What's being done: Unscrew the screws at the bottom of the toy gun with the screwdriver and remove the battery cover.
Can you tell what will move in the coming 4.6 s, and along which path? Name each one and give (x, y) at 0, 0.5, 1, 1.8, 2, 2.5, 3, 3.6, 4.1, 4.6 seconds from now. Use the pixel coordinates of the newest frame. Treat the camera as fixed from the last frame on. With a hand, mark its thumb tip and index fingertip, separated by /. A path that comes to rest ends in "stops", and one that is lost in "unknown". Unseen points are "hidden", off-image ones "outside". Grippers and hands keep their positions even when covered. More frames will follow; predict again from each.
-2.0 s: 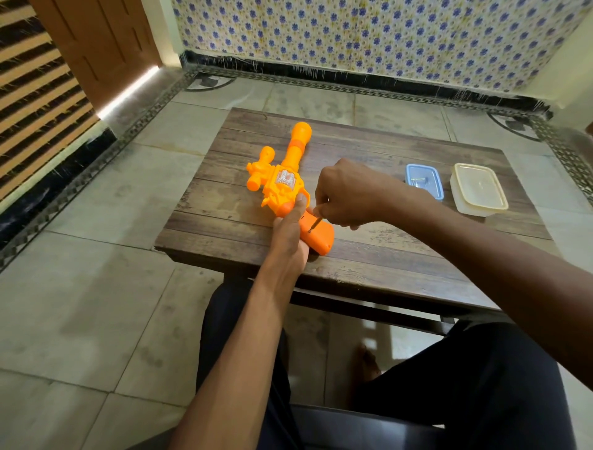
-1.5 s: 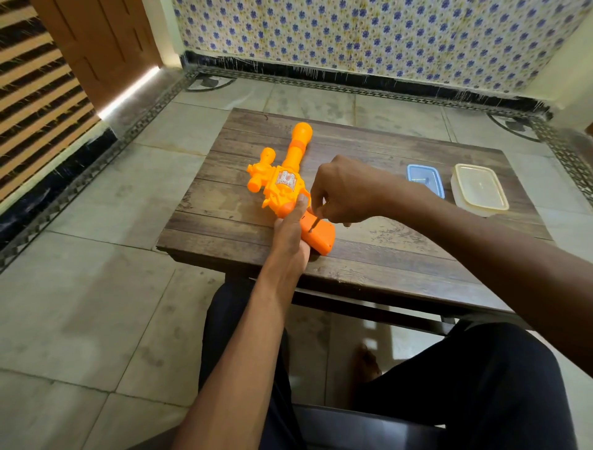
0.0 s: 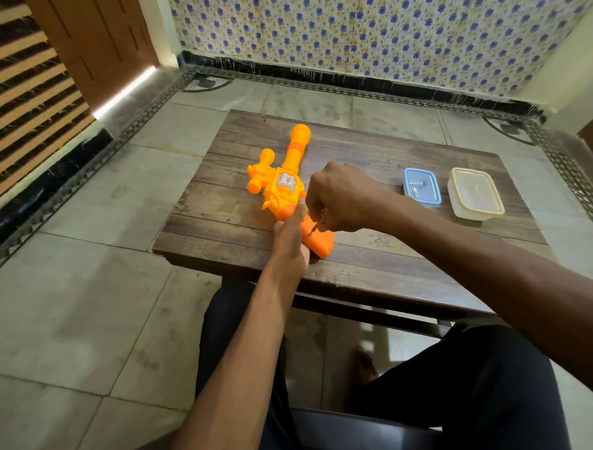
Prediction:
yellow screwdriver: (316, 225) (316, 228) (317, 227) (319, 227) (317, 227) (314, 230) (316, 226) (313, 226) (320, 205) (321, 213)
right hand: (317, 220)/(312, 212) (326, 222)/(321, 221) (311, 222)/(326, 216) (310, 200)/(327, 203) (306, 217)/(311, 202) (308, 225)/(312, 204) (306, 216)/(299, 197) (305, 215)/(303, 202) (303, 210)/(302, 190) (312, 208)/(310, 191)

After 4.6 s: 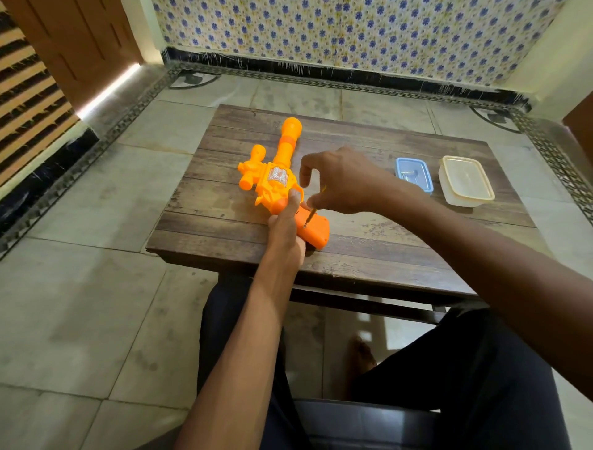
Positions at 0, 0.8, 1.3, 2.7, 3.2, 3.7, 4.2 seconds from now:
right hand: (307, 200)/(304, 183) (297, 174)/(327, 185) (303, 202)/(312, 188) (299, 196)/(315, 186) (295, 196)/(309, 182) (298, 189)/(311, 183) (302, 198)/(309, 185)

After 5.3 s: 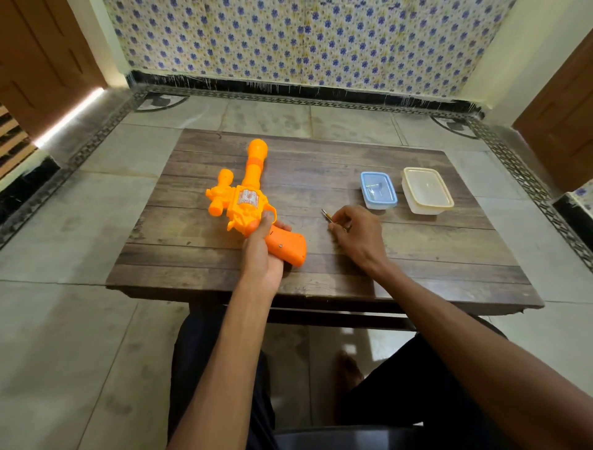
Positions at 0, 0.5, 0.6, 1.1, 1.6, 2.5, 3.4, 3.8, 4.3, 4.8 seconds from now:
orange toy gun: (248, 202) (268, 183) (284, 174) (301, 180) (302, 180) (304, 179) (301, 177) (300, 177) (302, 177) (292, 177)
yellow screwdriver: (332, 220) (381, 227) stops
orange battery cover: (291, 246) (301, 237) hidden hidden hidden hidden hidden hidden hidden hidden
left hand: (271, 211)/(271, 213) (283, 205)/(288, 200) (301, 205)/(286, 183) (312, 212)/(293, 182) (313, 210)/(293, 179) (318, 209)/(296, 179) (316, 207)/(295, 174) (315, 208)/(291, 176) (316, 208)/(294, 173) (303, 204)/(287, 178)
right hand: (331, 225)/(333, 222) (318, 207)/(300, 210) (314, 216)/(299, 212) (314, 238)/(305, 231) (318, 239)/(309, 234) (308, 234)/(301, 225) (314, 238)/(305, 228) (310, 232)/(302, 227) (313, 237)/(305, 230) (324, 228)/(312, 226)

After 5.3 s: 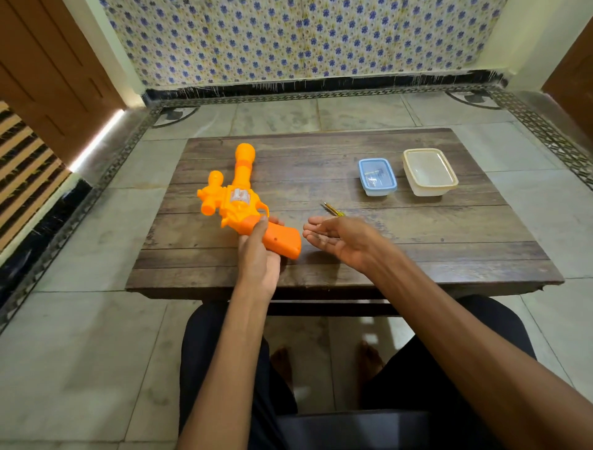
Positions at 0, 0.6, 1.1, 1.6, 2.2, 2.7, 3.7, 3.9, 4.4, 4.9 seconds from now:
orange battery cover: (286, 240) (285, 240) (284, 240) (282, 240) (282, 240) (283, 240) (281, 241) (282, 242) (275, 244) (247, 253)
left hand: (267, 218)/(265, 212) (268, 223)/(268, 221) (265, 233)/(264, 233) (267, 232)/(263, 231) (267, 230)/(261, 231) (267, 231)/(260, 232) (273, 226)/(260, 230) (274, 231)/(262, 232) (270, 233)/(264, 240) (238, 246)/(239, 237)
right hand: (317, 234)/(308, 225) (314, 246)/(303, 227) (312, 247)/(306, 227) (331, 233)/(337, 225) (408, 224)/(419, 217) (418, 217)/(423, 212) (277, 255)/(282, 229) (281, 258)/(282, 229) (281, 252)/(284, 225) (284, 247)/(288, 216)

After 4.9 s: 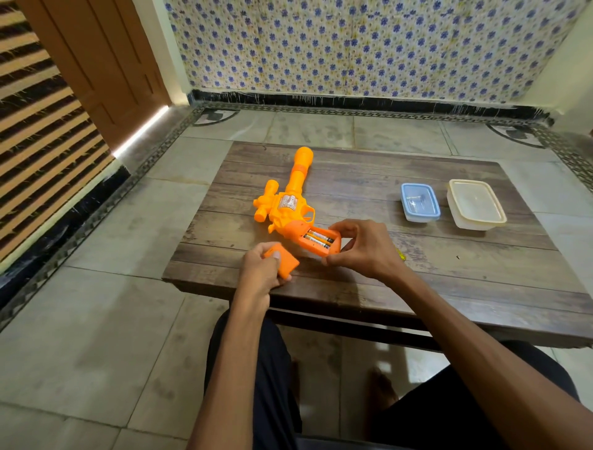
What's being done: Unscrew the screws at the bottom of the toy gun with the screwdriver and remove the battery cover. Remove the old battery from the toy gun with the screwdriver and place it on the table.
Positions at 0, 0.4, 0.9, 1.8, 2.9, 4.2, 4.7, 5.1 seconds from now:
orange toy gun: (289, 205) (289, 203) (291, 198) (293, 209) (292, 209) (289, 212) (288, 214) (288, 219)
yellow screwdriver: (400, 254) (400, 254) (390, 246) (378, 236) (344, 227) (304, 198) (302, 198) (295, 211)
orange battery cover: (283, 261) (253, 240) stops
left hand: (275, 252)/(276, 243) (250, 239)/(239, 236) (269, 230)/(279, 235) (301, 228)/(313, 229) (297, 227)/(304, 228) (298, 228)/(308, 228) stops
right hand: (323, 261)/(329, 230) (324, 259)/(329, 228) (322, 256)/(329, 225) (380, 240)/(387, 240) (338, 217)/(344, 220) (294, 196)/(304, 188) (290, 193)/(296, 185) (282, 210)/(286, 205)

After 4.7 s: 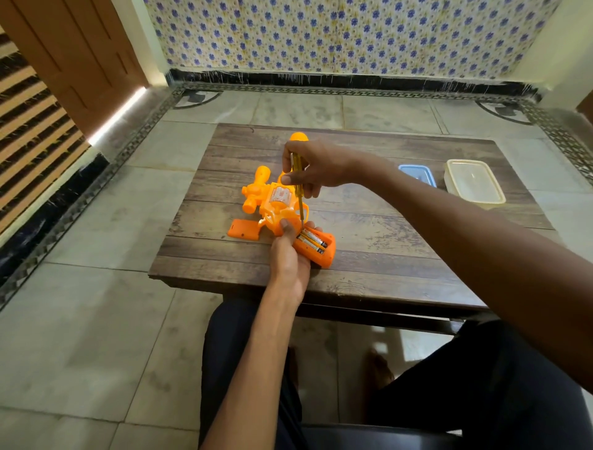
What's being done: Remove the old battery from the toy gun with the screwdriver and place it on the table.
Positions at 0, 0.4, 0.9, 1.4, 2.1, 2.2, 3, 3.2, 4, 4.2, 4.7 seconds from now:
yellow screwdriver: (298, 184) (292, 200) (310, 184) (309, 189) (293, 198) (294, 196) (296, 193) (297, 196) (290, 194) (282, 197) (303, 181)
left hand: (290, 216)/(302, 216) (290, 216)/(303, 218) (284, 219)/(301, 217) (287, 217)/(299, 217) (291, 218)/(305, 216) (290, 216)/(304, 215) (291, 212)/(299, 215) (293, 219)/(302, 216) (290, 217)/(304, 218) (290, 219)/(303, 220) (301, 222)/(311, 223)
right hand: (282, 178)/(288, 168) (274, 197)/(278, 191) (300, 173)/(307, 166) (300, 178)/(307, 170) (276, 183)/(273, 182) (278, 181)/(275, 180) (285, 183)/(288, 175) (285, 192)/(288, 182) (276, 186)/(273, 178) (267, 192)/(263, 184) (301, 167)/(284, 162)

